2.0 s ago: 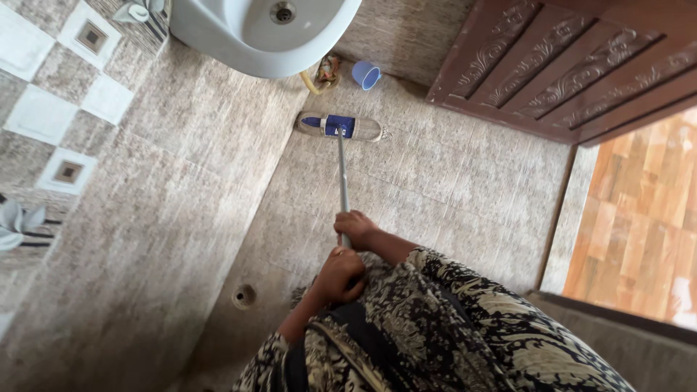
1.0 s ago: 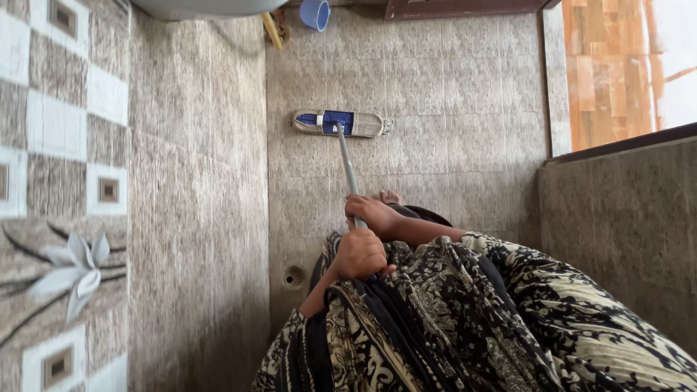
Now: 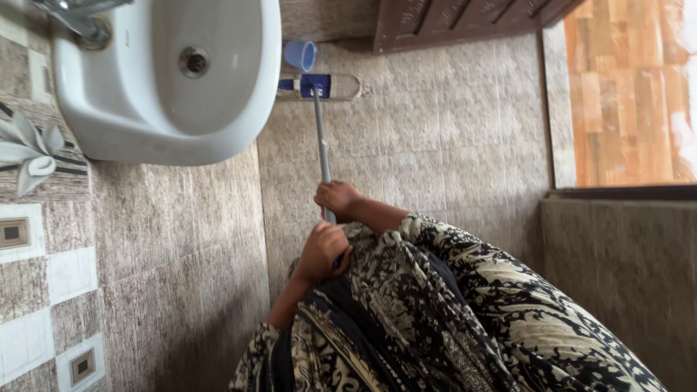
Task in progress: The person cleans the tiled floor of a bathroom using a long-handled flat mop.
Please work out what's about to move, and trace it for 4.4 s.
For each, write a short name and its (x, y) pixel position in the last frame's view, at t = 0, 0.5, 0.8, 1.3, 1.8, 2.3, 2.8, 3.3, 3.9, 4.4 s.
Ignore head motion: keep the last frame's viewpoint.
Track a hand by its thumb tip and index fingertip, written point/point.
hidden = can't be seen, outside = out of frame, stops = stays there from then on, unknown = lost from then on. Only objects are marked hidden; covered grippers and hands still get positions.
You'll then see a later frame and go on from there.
long-handled flat mop with blue and white head: (321, 134) (317, 189) (333, 207) (353, 152) (386, 104) (384, 130) (393, 183) (435, 134) (477, 95) (434, 125)
left hand: (351, 248)/(346, 245) (340, 309)/(326, 303) (355, 348)/(340, 333) (371, 269)/(362, 261) (411, 205)/(399, 203) (393, 237)/(380, 228) (370, 296)/(368, 292) (397, 240)/(387, 230) (449, 191)/(440, 189) (389, 213)/(381, 202)
right hand: (325, 209)/(325, 204) (321, 243)/(321, 241) (336, 267)/(339, 264) (346, 213)/(350, 210) (374, 177)/(366, 169) (364, 184)/(364, 184) (364, 238)/(365, 239) (387, 197)/(389, 193) (427, 161)/(426, 155) (388, 176)/(389, 174)

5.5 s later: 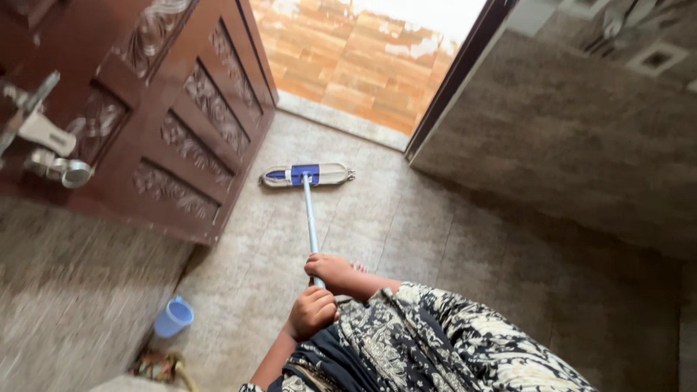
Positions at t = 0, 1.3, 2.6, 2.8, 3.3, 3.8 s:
long-handled flat mop with blue and white head: (310, 216) (303, 235) (301, 190) (286, 202) (288, 183) (318, 151)
left hand: (340, 311)/(329, 312) (325, 338)/(316, 336) (310, 281)/(304, 273) (282, 298)/(270, 286) (268, 275)/(261, 268) (300, 236)/(293, 225)
right hand: (315, 282)/(313, 277) (308, 292)/(312, 290) (305, 238)/(305, 239) (287, 249)/(286, 251) (282, 238)/(283, 241) (302, 205)/(304, 208)

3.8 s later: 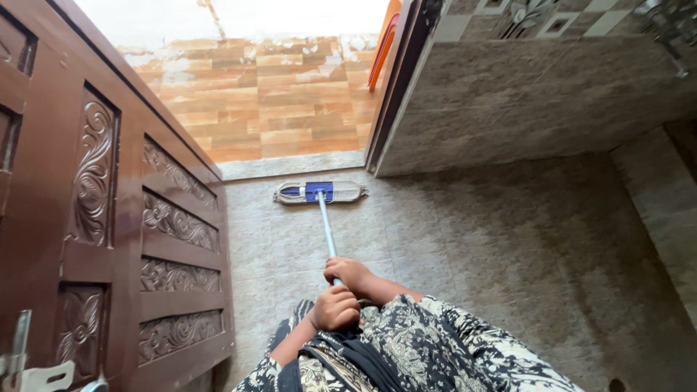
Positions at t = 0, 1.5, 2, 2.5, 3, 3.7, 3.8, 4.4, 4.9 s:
long-handled flat mop with blue and white head: (327, 225) (361, 250) (377, 220) (359, 246) (363, 255) (428, 211) (430, 210) (391, 195) (365, 186)
left hand: (366, 321)/(354, 315) (337, 359)/(339, 354) (347, 319)/(349, 313) (307, 335)/(311, 331) (290, 332)/(295, 331) (358, 268)/(366, 261) (361, 266)/(369, 261) (314, 237)/(319, 232) (272, 202)/(277, 200)
right hand: (332, 280)/(334, 283) (333, 305)/(339, 303) (345, 277)/(351, 276) (325, 293)/(329, 293) (320, 295)/(323, 296) (374, 241)/(379, 244) (379, 239)/(384, 241) (346, 217)/(342, 219) (302, 211)/(303, 211)

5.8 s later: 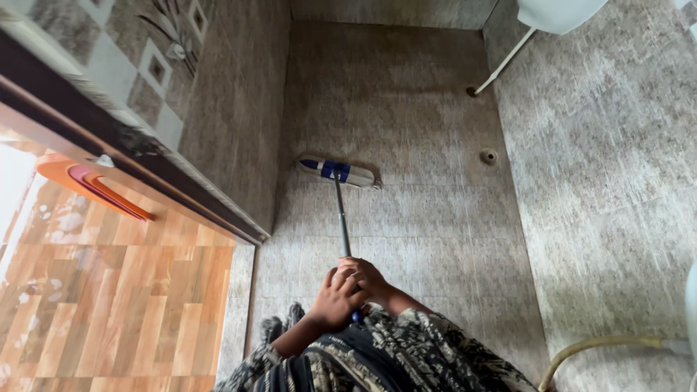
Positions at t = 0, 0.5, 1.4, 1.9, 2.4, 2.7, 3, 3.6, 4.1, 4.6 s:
long-handled flat mop with blue and white head: (341, 213) (304, 238) (312, 222) (336, 198) (311, 282) (307, 299) (323, 280) (368, 237) (343, 262) (324, 300)
left hand: (364, 306)/(365, 292) (307, 334)/(312, 319) (308, 316)/(309, 305) (336, 300)/(334, 278) (287, 383)/(294, 369) outside outside/(297, 378) (345, 338)/(356, 325) (324, 358)/(329, 339) outside
right hand: (343, 283)/(339, 270) (302, 295)/(301, 282) (299, 290)/(299, 272) (318, 270)/(320, 264) (287, 342)/(292, 336) (277, 358)/(288, 348) (295, 340)/(301, 333) (345, 303)/(347, 305) (318, 324)/(320, 315) (306, 345)/(310, 342)

